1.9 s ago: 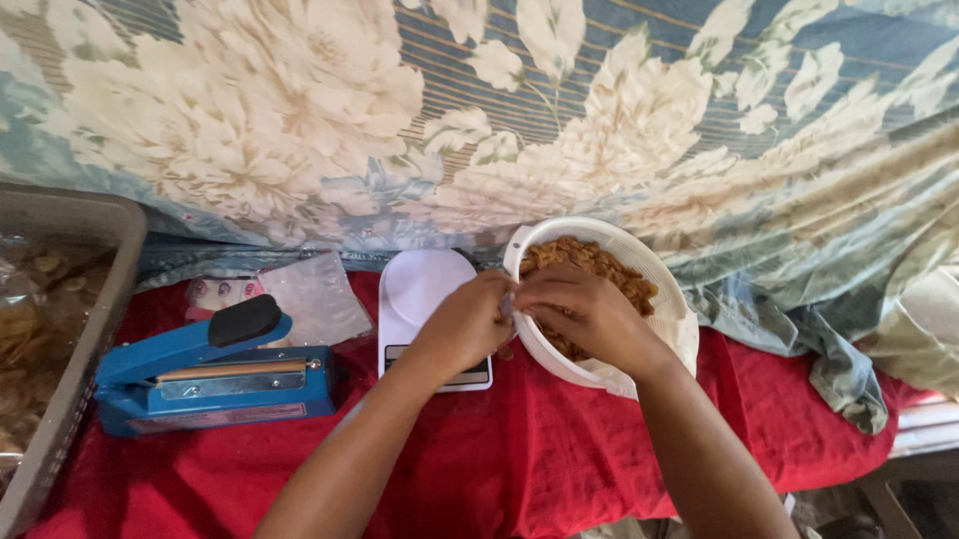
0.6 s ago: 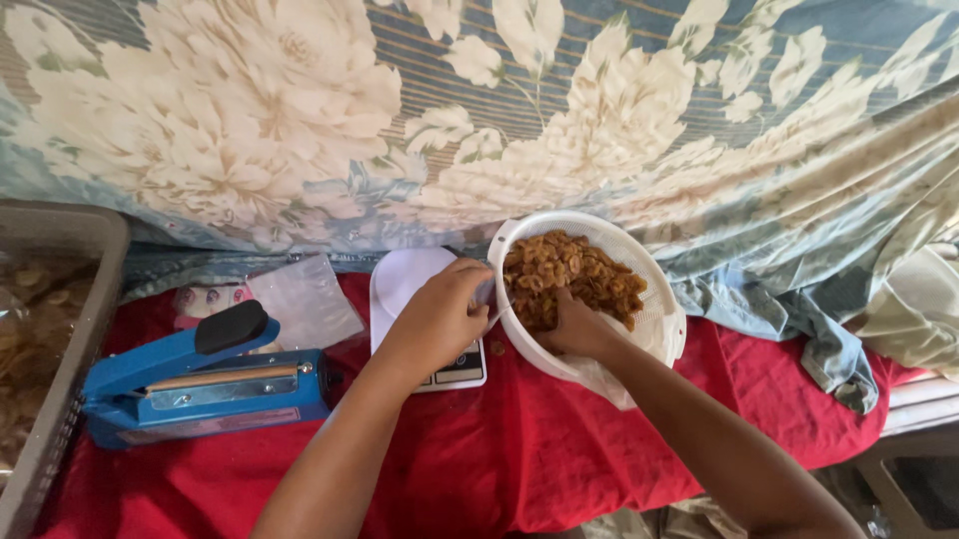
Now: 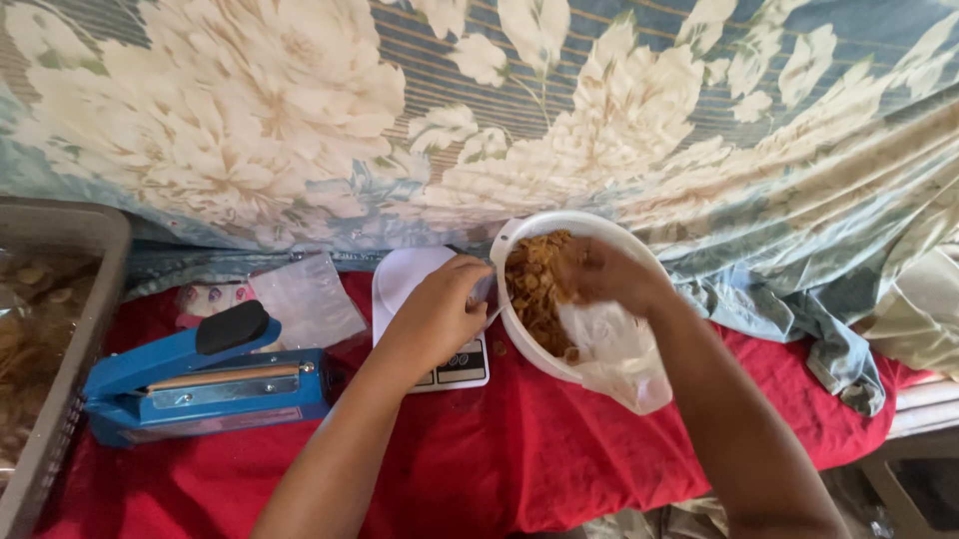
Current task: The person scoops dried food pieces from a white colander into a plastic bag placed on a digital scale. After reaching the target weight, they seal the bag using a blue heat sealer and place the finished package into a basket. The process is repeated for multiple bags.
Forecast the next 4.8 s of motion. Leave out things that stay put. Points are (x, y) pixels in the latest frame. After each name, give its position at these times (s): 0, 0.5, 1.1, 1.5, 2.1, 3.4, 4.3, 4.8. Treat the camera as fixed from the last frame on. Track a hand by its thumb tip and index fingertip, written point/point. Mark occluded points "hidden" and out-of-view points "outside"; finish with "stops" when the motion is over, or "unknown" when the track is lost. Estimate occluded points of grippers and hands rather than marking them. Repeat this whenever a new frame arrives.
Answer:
small clear plastic bag: (482, 296) (486, 304) (490, 309) (486, 307) (495, 311) (482, 311) (483, 310) (492, 318)
left hand: (479, 309)/(488, 271) (481, 316)/(495, 283) (493, 320)/(497, 282) (484, 317)/(494, 280) (497, 324)/(500, 293) (477, 322)/(493, 287) (480, 325)/(490, 283) (493, 330)/(503, 294)
right hand: (570, 287)/(566, 257) (588, 274)/(588, 268) (538, 279)/(531, 266) (560, 300)/(565, 291) (535, 289)/(521, 270) (558, 298)/(543, 286) (543, 322)/(541, 314) (544, 293)/(528, 275)

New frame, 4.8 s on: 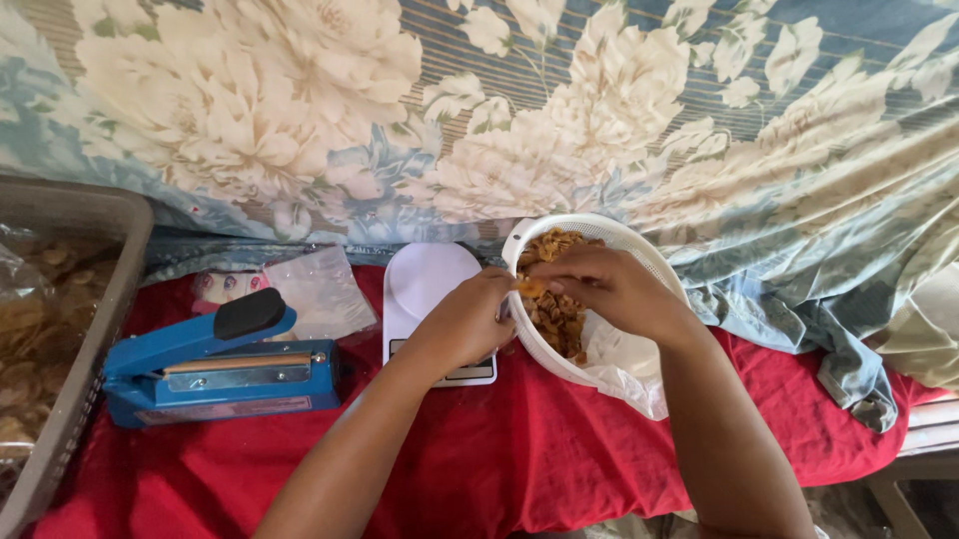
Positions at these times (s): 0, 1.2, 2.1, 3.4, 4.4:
left hand: (508, 321)/(517, 287) (502, 313)/(509, 274) (516, 324)/(523, 283) (517, 322)/(518, 281) (503, 305)/(505, 265)
right hand: (559, 285)/(543, 268) (578, 282)/(577, 271) (556, 289)/(546, 271) (563, 311)/(557, 303) (542, 339)/(522, 320)

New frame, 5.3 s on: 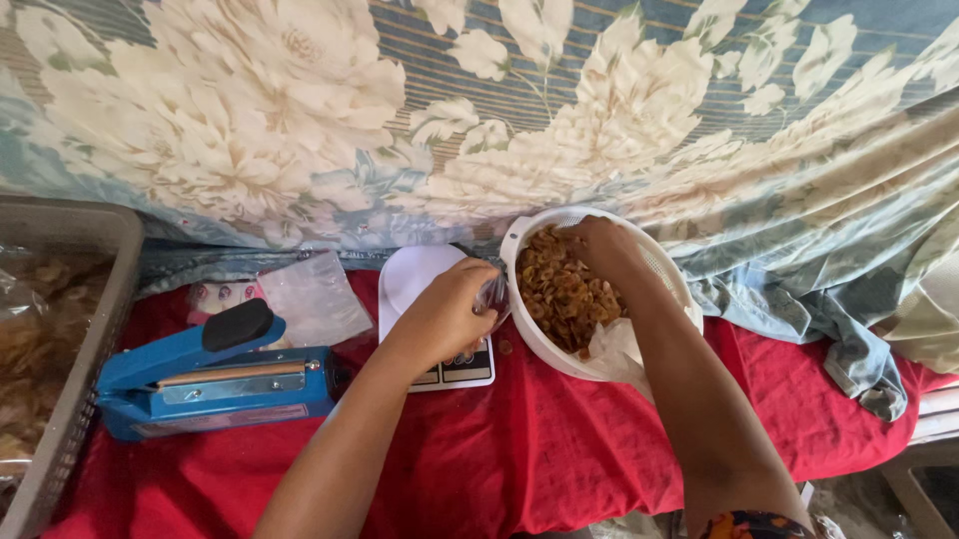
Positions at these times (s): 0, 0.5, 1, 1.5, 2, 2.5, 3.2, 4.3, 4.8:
small clear plastic bag: (490, 296) (504, 303) (494, 296) (498, 302) (499, 303) (497, 299) (509, 310) (512, 311) (508, 304)
left hand: (489, 313)/(495, 276) (515, 314)/(515, 280) (495, 315)/(502, 282) (514, 316)/(519, 267) (506, 319)/(515, 273) (515, 308)/(513, 279) (522, 320)/(522, 285) (527, 323)/(529, 285) (517, 321)/(519, 279)
right hand: (568, 242)/(565, 235) (557, 273)/(551, 256) (581, 275)/(582, 269) (546, 276)/(540, 269) (559, 298)/(548, 283) (566, 264)/(557, 248) (585, 274)/(579, 263) (567, 286)/(553, 270) (607, 293)/(612, 284)

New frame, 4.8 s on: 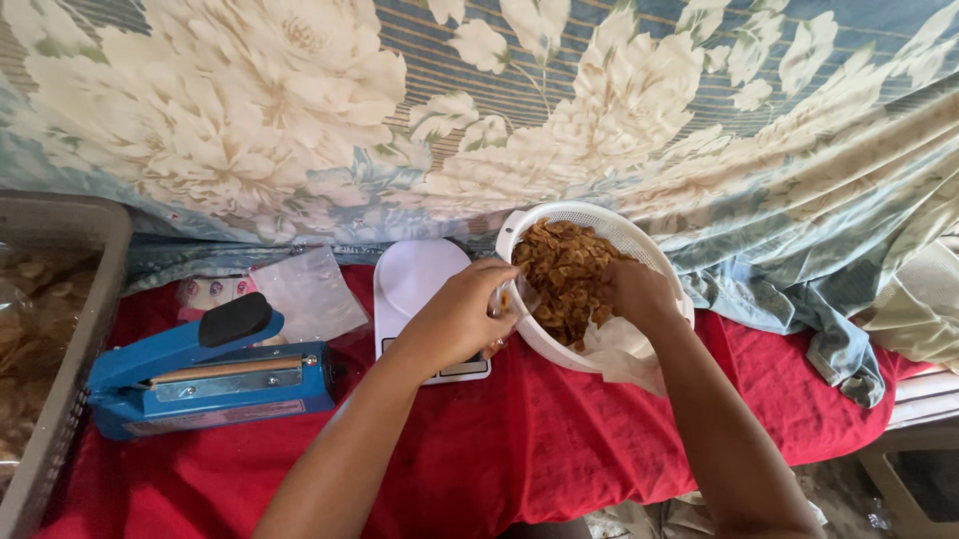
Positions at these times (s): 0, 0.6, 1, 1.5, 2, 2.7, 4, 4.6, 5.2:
right hand: (602, 290)/(606, 281) (550, 307)/(547, 293) (563, 277)/(560, 272) (553, 326)/(550, 314) (553, 283)/(543, 271) (581, 285)/(572, 283) (607, 304)/(593, 295) (563, 258)/(564, 253) (537, 276)/(534, 264)

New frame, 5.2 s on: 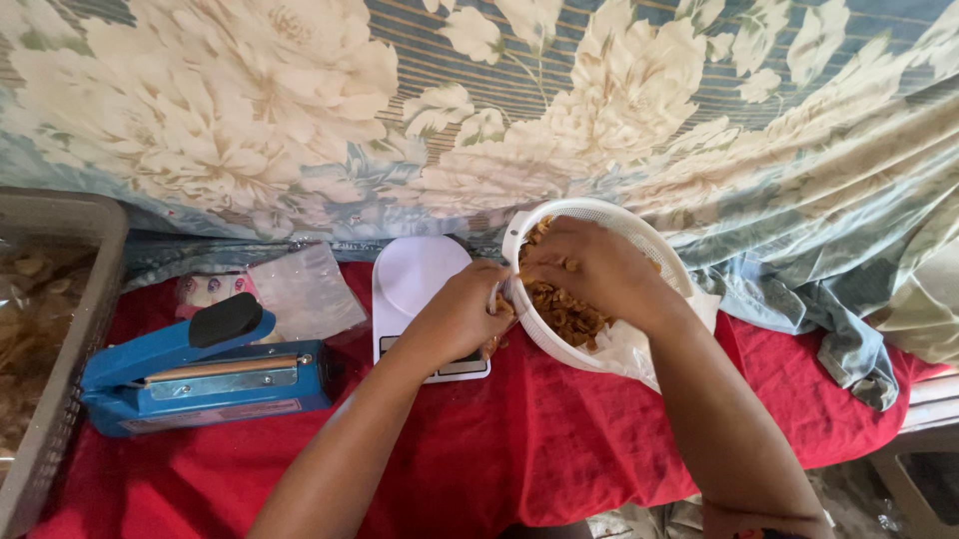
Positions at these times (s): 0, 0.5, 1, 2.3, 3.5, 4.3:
left hand: (505, 317)/(508, 283) (507, 315)/(512, 278) (499, 316)/(505, 277) (505, 317)/(510, 282) (486, 306)/(489, 265) (503, 313)/(513, 278)
right hand: (538, 273)/(535, 261) (554, 304)/(544, 276) (563, 274)/(550, 262) (534, 266)/(532, 255) (603, 281)/(600, 276) (559, 244)/(548, 231)

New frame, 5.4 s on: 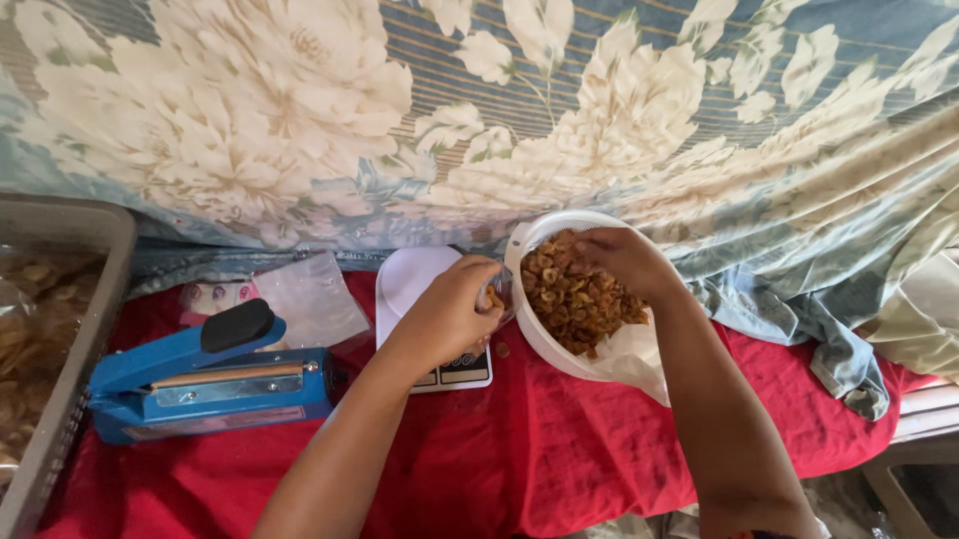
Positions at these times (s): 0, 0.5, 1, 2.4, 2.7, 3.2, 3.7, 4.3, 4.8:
right hand: (579, 246)/(569, 241) (594, 244)/(583, 239) (602, 256)/(591, 250) (549, 266)/(550, 260) (541, 255)/(534, 246) (569, 246)/(563, 235) (535, 274)/(531, 266) (538, 275)/(530, 264) (566, 249)/(557, 238)

